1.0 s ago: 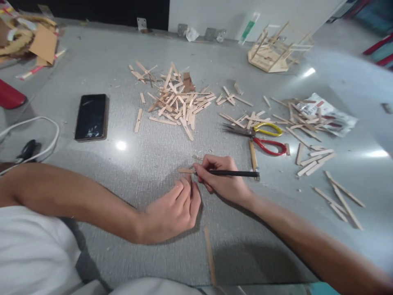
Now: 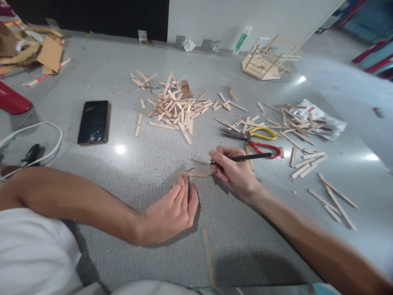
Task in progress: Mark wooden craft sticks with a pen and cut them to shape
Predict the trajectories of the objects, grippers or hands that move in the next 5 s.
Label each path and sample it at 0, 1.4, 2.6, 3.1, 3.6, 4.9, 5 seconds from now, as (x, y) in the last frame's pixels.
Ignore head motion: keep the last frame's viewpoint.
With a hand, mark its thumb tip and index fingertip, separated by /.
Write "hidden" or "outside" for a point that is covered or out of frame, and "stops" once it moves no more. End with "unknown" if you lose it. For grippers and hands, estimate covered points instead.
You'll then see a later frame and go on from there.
black pen: (242, 158) (232, 172) (225, 174) stops
right hand: (207, 150)/(219, 169) (194, 164)/(208, 179) (191, 168)/(205, 181) (191, 168)/(205, 182) stops

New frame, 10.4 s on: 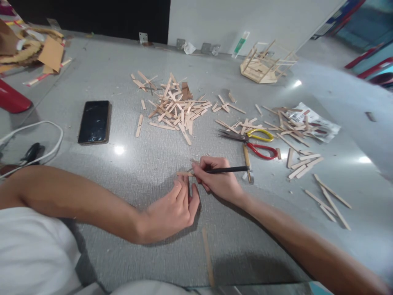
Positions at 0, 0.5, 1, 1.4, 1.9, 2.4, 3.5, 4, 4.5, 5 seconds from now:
black pen: (221, 170) (221, 170) (228, 164) (250, 165) (243, 169) (238, 171) (215, 141) (196, 140) stops
left hand: (187, 201)/(194, 183) (188, 201)/(194, 183) (186, 199)/(193, 184) (183, 194)/(194, 180) (180, 237)/(194, 226) (176, 183)/(198, 177) (164, 156)/(166, 161) (174, 158)/(169, 158) stops
right hand: (188, 164)/(204, 179) (189, 166)/(205, 180) (192, 161)/(207, 176) (212, 149)/(221, 164) (206, 153)/(216, 167) (204, 154)/(214, 169) (218, 151)/(232, 126) (212, 154)/(212, 131) (210, 154)/(205, 137) (209, 155)/(204, 140)

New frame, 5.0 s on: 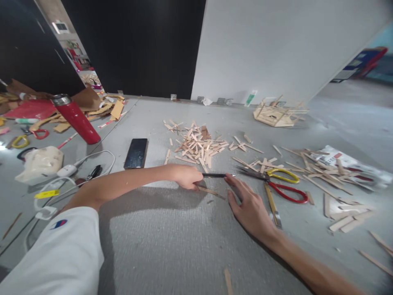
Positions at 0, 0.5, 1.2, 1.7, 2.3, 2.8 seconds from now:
slim yellow craft knife: (273, 204) (273, 204) (273, 204) (257, 193) (242, 181) hidden
left hand: (196, 191)/(190, 190) (196, 191)/(189, 190) (196, 191)/(189, 191) (196, 191)/(191, 190) (242, 191)/(242, 186) (184, 145)/(180, 139)
right hand: (230, 190)/(225, 175) (229, 190)/(223, 177) (228, 191)/(221, 177) (278, 203)/(266, 198) (243, 182)/(240, 178) (230, 192)/(224, 182)

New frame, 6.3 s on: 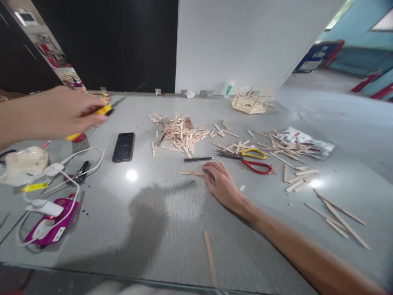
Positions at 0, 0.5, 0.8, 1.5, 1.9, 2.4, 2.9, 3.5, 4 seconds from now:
large yellow and black utility knife: (103, 111) (230, 148) (218, 170) (206, 183) (203, 180) (202, 183) (203, 168) (211, 182) (217, 174)
left hand: (117, 116)/(107, 119) (245, 145)/(229, 160) (229, 170)/(217, 181) (216, 180)/(208, 193) (214, 173)/(205, 188) (217, 180)/(205, 187) (207, 163)/(210, 174) (219, 181)/(229, 182) (209, 172)/(209, 188)
right hand: (207, 175)/(199, 172) (208, 175)/(201, 177) (206, 179)/(199, 180) (209, 181)/(200, 173) (210, 179)/(202, 176) (211, 179)/(201, 175) (221, 166)/(212, 174) (215, 178)/(213, 196) (214, 176)/(206, 175)

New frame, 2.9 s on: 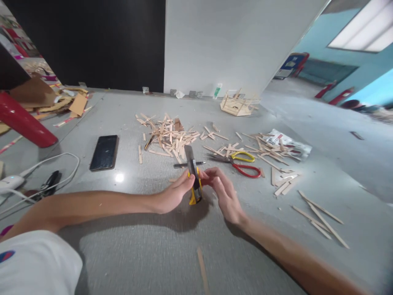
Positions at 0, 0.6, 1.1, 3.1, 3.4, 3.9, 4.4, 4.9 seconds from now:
large yellow and black utility knife: (194, 176) (203, 193) (208, 182) (240, 183) (237, 190) (231, 197) (229, 197) (227, 203)
wooden craft stick: (175, 180) (175, 180) (175, 180) (191, 185) (193, 190) stops
left hand: (198, 172)/(201, 182) (212, 194)/(222, 191) (201, 181)/(200, 198) (195, 212)/(190, 188) (196, 212)/(191, 188) (194, 210)/(189, 185) stops
right hand: (213, 174)/(203, 181) (207, 189)/(205, 207) (206, 184)/(197, 182) (217, 172)/(217, 170) (203, 176)/(203, 180) (198, 183)/(201, 191) (196, 183)/(201, 193) (195, 186)/(205, 196)

